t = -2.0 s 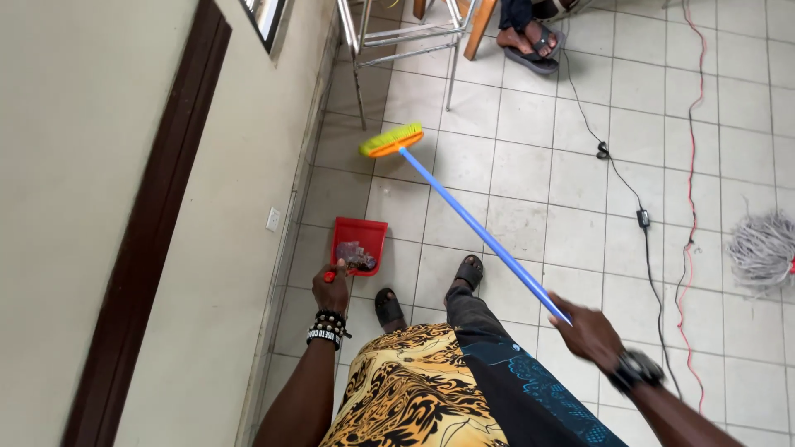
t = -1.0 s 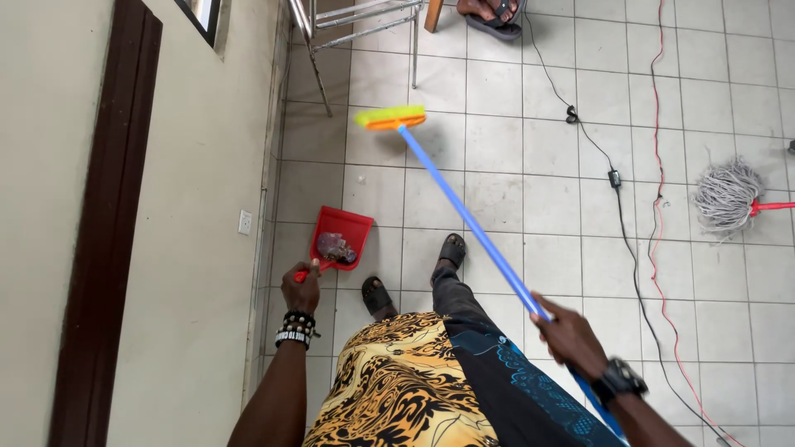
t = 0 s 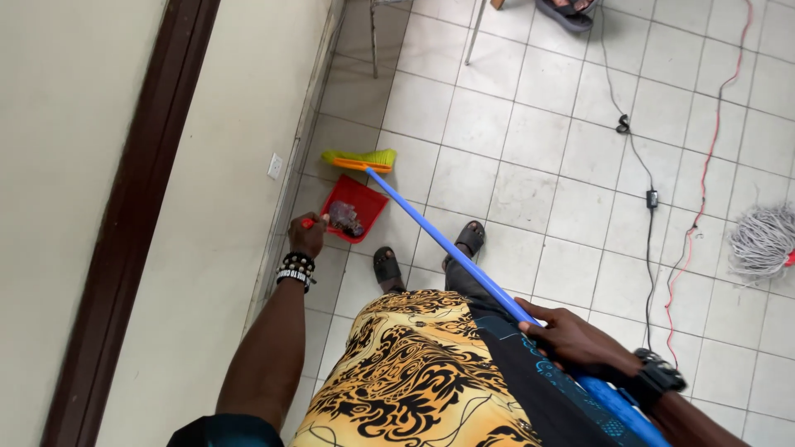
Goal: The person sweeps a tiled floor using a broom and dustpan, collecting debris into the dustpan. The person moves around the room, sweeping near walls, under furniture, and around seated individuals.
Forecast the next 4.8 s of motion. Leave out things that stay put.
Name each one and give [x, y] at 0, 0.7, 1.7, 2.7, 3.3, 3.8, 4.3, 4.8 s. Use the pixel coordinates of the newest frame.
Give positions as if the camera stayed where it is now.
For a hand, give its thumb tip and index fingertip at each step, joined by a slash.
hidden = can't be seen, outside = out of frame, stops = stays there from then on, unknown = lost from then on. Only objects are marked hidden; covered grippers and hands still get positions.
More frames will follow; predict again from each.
broom with blue handle and yellow bristles: [453, 252] [465, 217] [478, 222] [465, 227] [454, 278] [511, 267] [625, 293] [768, 324]
red long-handled dustpan: [352, 209] [341, 221] [338, 225] [334, 233] [338, 241] [356, 214] [444, 186] [590, 175]
left hand: [325, 219]/[323, 232] [311, 242]/[315, 254] [300, 256]/[305, 262] [295, 276]/[301, 279] [299, 274]/[302, 280] [320, 248]/[318, 258] [414, 200]/[401, 210] [544, 180]/[528, 184]
right hand: [522, 322]/[516, 302] [514, 270]/[509, 253] [568, 290]/[561, 269] [569, 294]/[559, 274] [573, 329]/[547, 322] [571, 340]/[563, 310] [632, 361]/[624, 325] [760, 361]/[738, 329]

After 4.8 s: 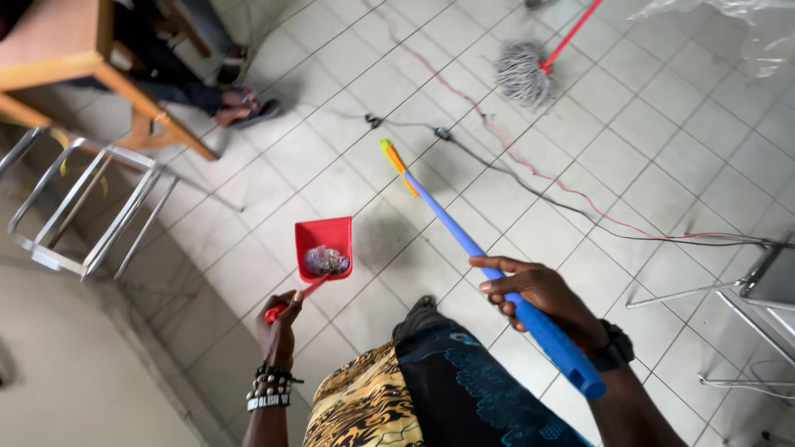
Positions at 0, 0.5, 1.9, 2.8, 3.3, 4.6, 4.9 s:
broom with blue handle and yellow bristles: [472, 248] [545, 200] outside outside outside outside outside
red long-handled dustpan: [324, 250] [380, 193] [397, 42] outside outside outside outside
left hand: [299, 296]/[300, 304] [358, 194]/[358, 199] outside outside outside outside outside
right hand: [486, 287]/[473, 262] [553, 244]/[533, 221] outside outside outside outside outside

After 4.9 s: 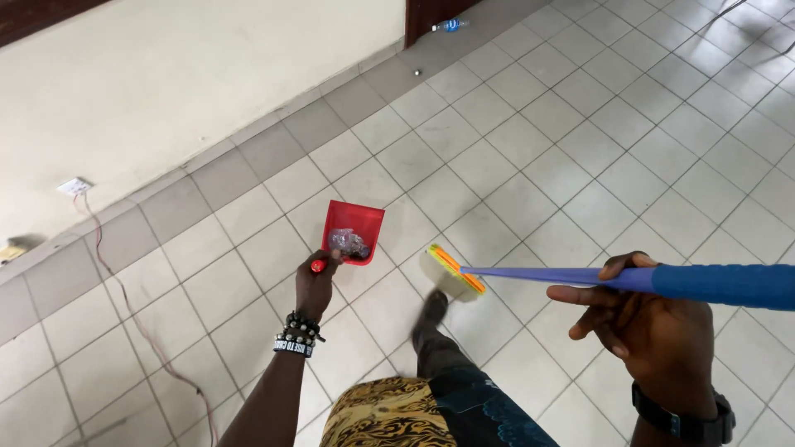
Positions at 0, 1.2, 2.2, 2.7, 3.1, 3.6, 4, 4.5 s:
broom with blue handle and yellow bristles: [584, 276] outside outside outside outside outside outside [288, 29]
red long-handled dustpan: [352, 233] [368, 97] [393, 65] [387, 68] stops
left hand: [336, 255]/[341, 262] outside/[351, 7] outside outside outside outside/[420, 11] [384, 34]/[371, 46] [296, 88]/[295, 84]
right hand: [659, 254]/[612, 275] outside outside outside outside outside outside outside

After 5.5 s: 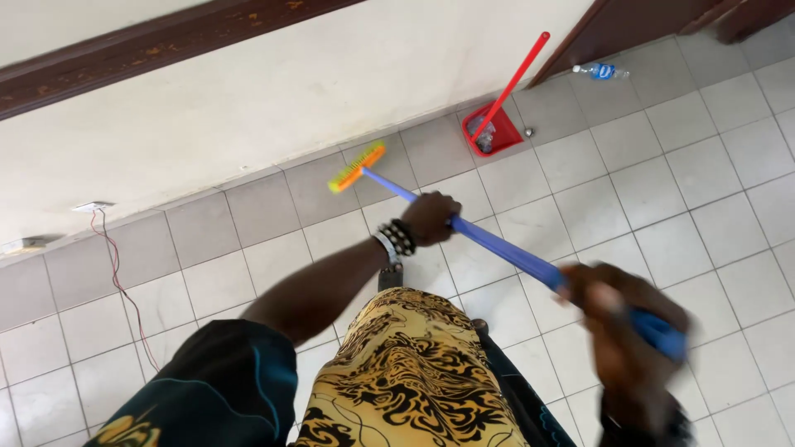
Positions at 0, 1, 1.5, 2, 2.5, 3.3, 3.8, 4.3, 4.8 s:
broom with blue handle and yellow bristles: [478, 235] [612, 369] [362, 321] [405, 294] [365, 295] [395, 310] [275, 351] [401, 370] outside
left hand: [455, 230]/[452, 227] [561, 335]/[566, 339] [354, 300]/[358, 292] [416, 287]/[415, 285] [374, 280]/[367, 285] [386, 316]/[387, 315] [297, 333]/[301, 320] [402, 344]/[409, 338] [448, 388]/[452, 376]
right hand: [598, 305]/[594, 320] outside [445, 414]/[466, 425] [520, 363]/[504, 352] [501, 341]/[506, 354] [531, 311]/[532, 323] [321, 405]/[316, 400] [488, 442]/outside outside

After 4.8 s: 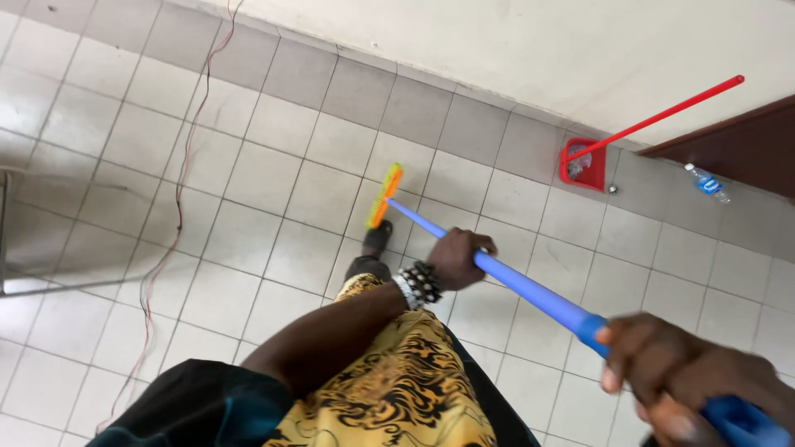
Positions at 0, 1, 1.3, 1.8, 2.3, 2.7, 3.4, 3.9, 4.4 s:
broom with blue handle and yellow bristles: [503, 274] [99, 76] [2, 25] outside outside outside outside outside outside
left hand: [480, 266]/[489, 259] [171, 122]/[179, 116] [117, 92]/[115, 81] outside outside outside outside outside outside
right hand: [664, 410]/[672, 414] outside outside outside outside outside outside outside outside

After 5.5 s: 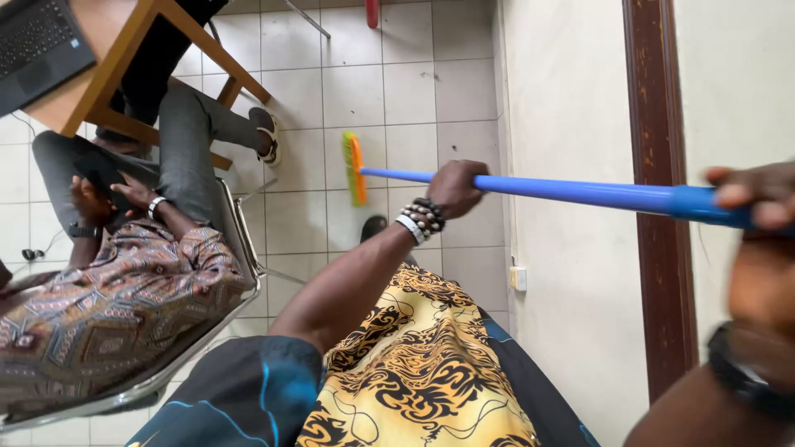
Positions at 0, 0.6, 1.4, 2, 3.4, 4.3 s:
broom with blue handle and yellow bristles: [515, 186] [393, 75] [426, 31] [482, 100] [472, 78] outside
left hand: [488, 184]/[482, 191] [382, 111]/[385, 102] [410, 62]/[408, 61] [464, 110]/[461, 112] [451, 80]/[450, 83] outside
right hand: outside/[763, 195] outside/[463, 5] [564, 2]/[549, 30] [651, 182]/[639, 200] [671, 136]/[672, 127] outside

